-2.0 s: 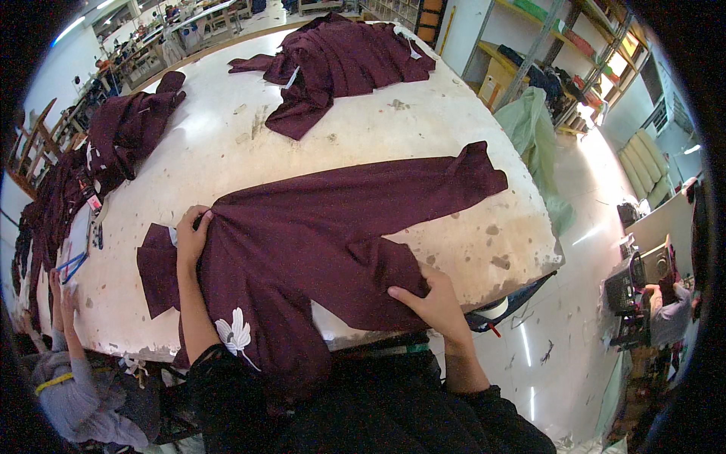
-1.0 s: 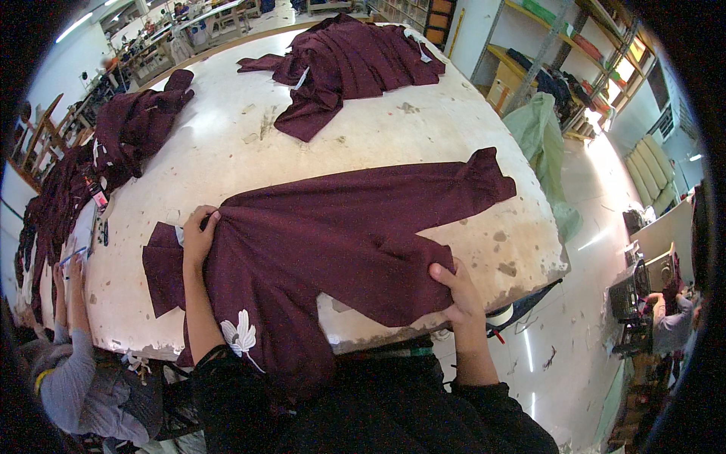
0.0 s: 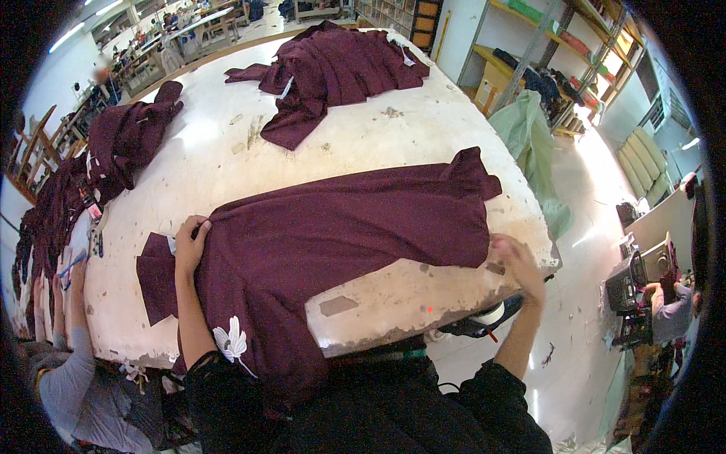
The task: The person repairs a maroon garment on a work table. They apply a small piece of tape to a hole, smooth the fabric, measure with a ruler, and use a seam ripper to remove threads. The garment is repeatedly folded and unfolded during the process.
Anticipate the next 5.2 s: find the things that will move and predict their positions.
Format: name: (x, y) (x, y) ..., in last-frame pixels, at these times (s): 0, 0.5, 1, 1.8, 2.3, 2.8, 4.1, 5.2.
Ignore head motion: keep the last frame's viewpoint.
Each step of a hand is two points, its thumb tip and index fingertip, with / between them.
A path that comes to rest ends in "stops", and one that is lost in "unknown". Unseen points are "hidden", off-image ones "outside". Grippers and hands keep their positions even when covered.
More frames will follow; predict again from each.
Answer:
left hand: (206, 222)/(205, 222) (206, 224)/(205, 224) (204, 225)/(203, 225) (303, 234)/(276, 243) (301, 226)/(290, 238) (326, 344)/(301, 332) (318, 316)/(276, 270) (216, 216)/(216, 205)
right hand: (497, 246)/(494, 241) (524, 179)/(502, 163) (526, 249)/(524, 245) (384, 207)/(385, 223) (397, 204)/(389, 213) (407, 346)/(421, 329) (354, 317)/(364, 282) (512, 132)/(512, 127)

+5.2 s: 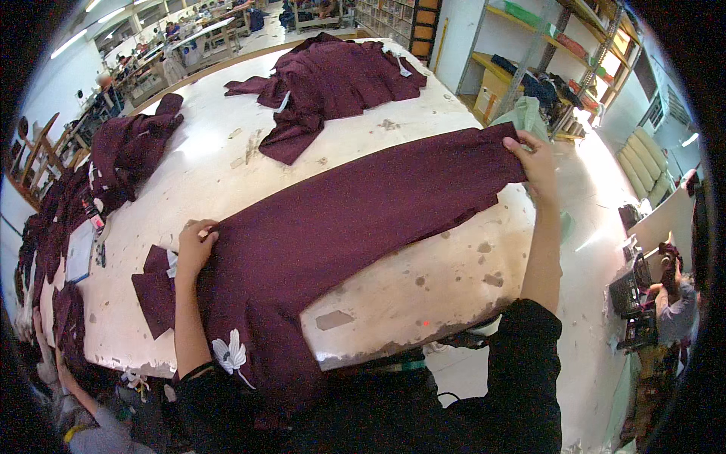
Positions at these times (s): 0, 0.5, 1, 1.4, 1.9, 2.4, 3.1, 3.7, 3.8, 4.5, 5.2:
maroon garment with white flower embroidery: (286, 261) (285, 262) (278, 262) (256, 201) (283, 246) (291, 240) (280, 247) (283, 250) (285, 246) stops
left hand: (213, 232)/(213, 220) (203, 241)/(205, 236) (195, 236)/(192, 234) (92, 179)/(92, 175) (219, 200)/(214, 203) (308, 291)/(311, 252) (223, 210)/(225, 200) (228, 207)/(226, 203) (227, 202)/(225, 199) (227, 205)/(225, 202) (278, 296)/(287, 270)
right hand: (505, 141)/(506, 136) (466, 173)/(462, 170) (465, 176)/(471, 167) (546, 94)/(575, 83) (500, 189)/(516, 159) (500, 195)/(514, 169) (502, 198)/(513, 169) (505, 196)/(519, 177) (521, 193)/(522, 189) (532, 216)/(533, 213) (472, 201)/(477, 182)

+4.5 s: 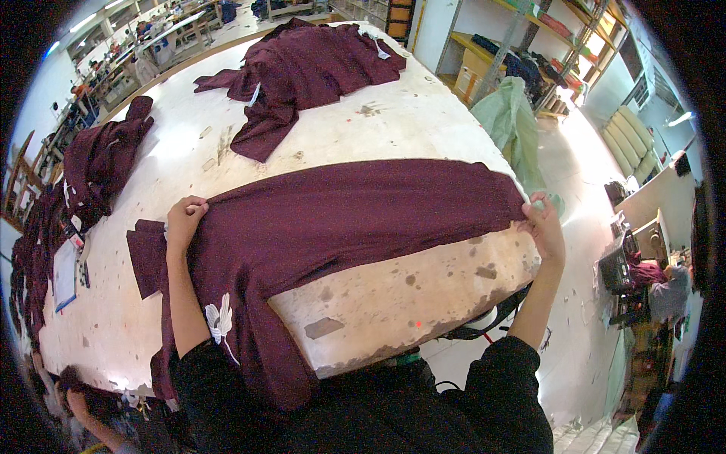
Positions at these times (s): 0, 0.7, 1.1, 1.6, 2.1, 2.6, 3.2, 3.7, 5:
multicolored measuring tape: hidden hidden hidden (411, 353) (426, 324) (452, 281) (407, 360) (402, 238) (342, 185)
left hand: (204, 207)/(203, 204) (264, 304)/(271, 276) (271, 311)/(264, 263) (314, 405)/(316, 367) (404, 423)/(416, 397) (270, 359)/(273, 347) (372, 407)/(400, 405) (221, 302)/(226, 311) (208, 204)/(202, 211)
right hand: (526, 204)/(527, 200) (463, 188)/(467, 168) (508, 179)/(511, 162) (408, 364)/(405, 353) (449, 335)/(434, 292) (631, 213)/(632, 208) (483, 335)/(422, 273) (574, 184)/(564, 163) (494, 172)/(491, 174)

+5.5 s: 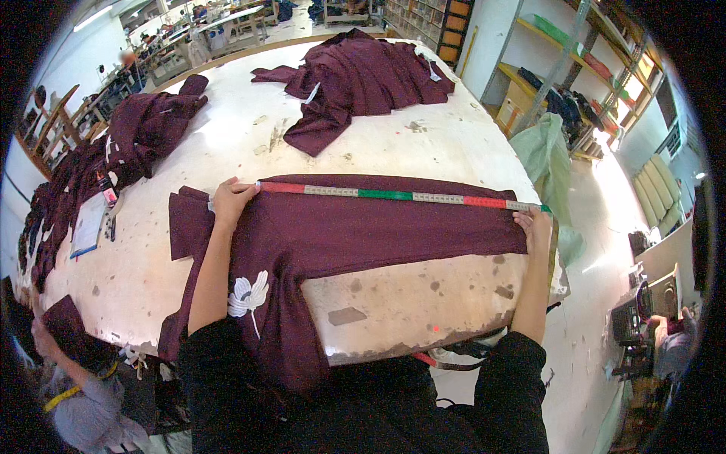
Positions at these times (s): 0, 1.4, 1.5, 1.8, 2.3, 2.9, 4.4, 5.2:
multicolored measuring tape: (391, 195) (389, 380) (380, 399) (357, 450) (376, 375) stops
left hand: (254, 187)/(249, 187) (174, 338)/(182, 324) (144, 354)/(152, 340) (110, 410)/(109, 403) (176, 387)/(171, 379) (259, 184)/(256, 180) stops
right hand: (530, 206)/(526, 206) (595, 339)/(587, 326) (591, 338)/(586, 327) (558, 341)/(562, 328) (446, 385)/(442, 375) (315, 280)/(308, 262) (443, 208)/(443, 202) (282, 280)/(298, 209)

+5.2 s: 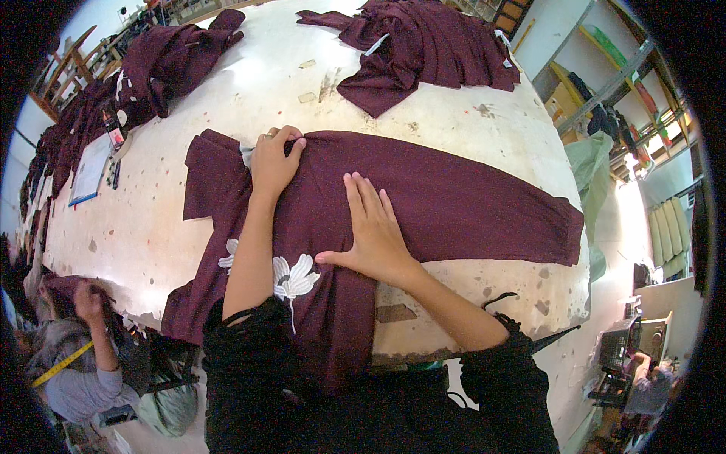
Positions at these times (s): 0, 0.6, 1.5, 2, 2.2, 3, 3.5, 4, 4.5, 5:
maroon garment with white flower embroidery: (338, 216) (337, 220) (334, 220) (335, 217) (334, 219) (342, 217) (344, 218) (368, 225) (358, 237) (363, 233)
left hand: (302, 140)/(296, 133) (347, 258)/(315, 199) (221, 238)/(212, 224) (204, 234)/(214, 224) (237, 254)/(242, 242) (313, 221)/(318, 218) (314, 226)/(300, 205) (313, 228)/(313, 209) (311, 268)/(308, 260) (338, 265)/(301, 233)
right hand: (319, 256)/(351, 176) (358, 215)/(355, 176) (361, 215)/(356, 176) unknown

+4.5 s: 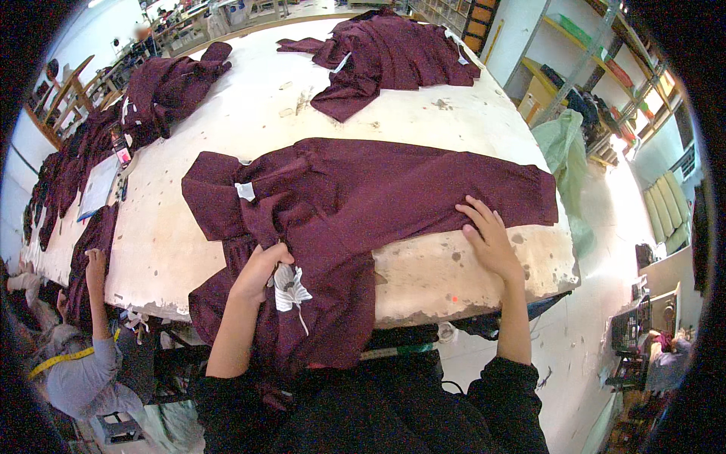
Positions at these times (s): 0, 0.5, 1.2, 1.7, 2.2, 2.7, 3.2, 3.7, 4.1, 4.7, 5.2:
maroon garment with white flower embroidery: (331, 221) (334, 216) (345, 216) (349, 212) (340, 217) (335, 216) (326, 219) (326, 219) (326, 219) (317, 236) (324, 229)
blue-handled thread snips: hidden hidden hidden hidden hidden hidden (198, 236) (182, 224) (449, 218) (294, 125) (328, 172)
left hand: (290, 246)/(288, 242) (312, 242)/(284, 224) (301, 245)/(278, 220) (208, 245)/(168, 223) (323, 308)/(347, 302) (200, 250)/(191, 230) (173, 234)/(162, 216) (180, 243)/(181, 234) (202, 228)/(184, 219) (251, 225)/(260, 205) (175, 277)/(227, 238)
right hand: (462, 230)/(461, 207) (551, 213)/(563, 211) (396, 253)/(392, 233) (406, 242)/(417, 230) (428, 304)/(431, 285) (579, 195)/(596, 189) (484, 205)/(487, 192) (431, 242)/(424, 218) (440, 195)/(422, 186) (242, 157)/(265, 146) (303, 191)/(305, 158)

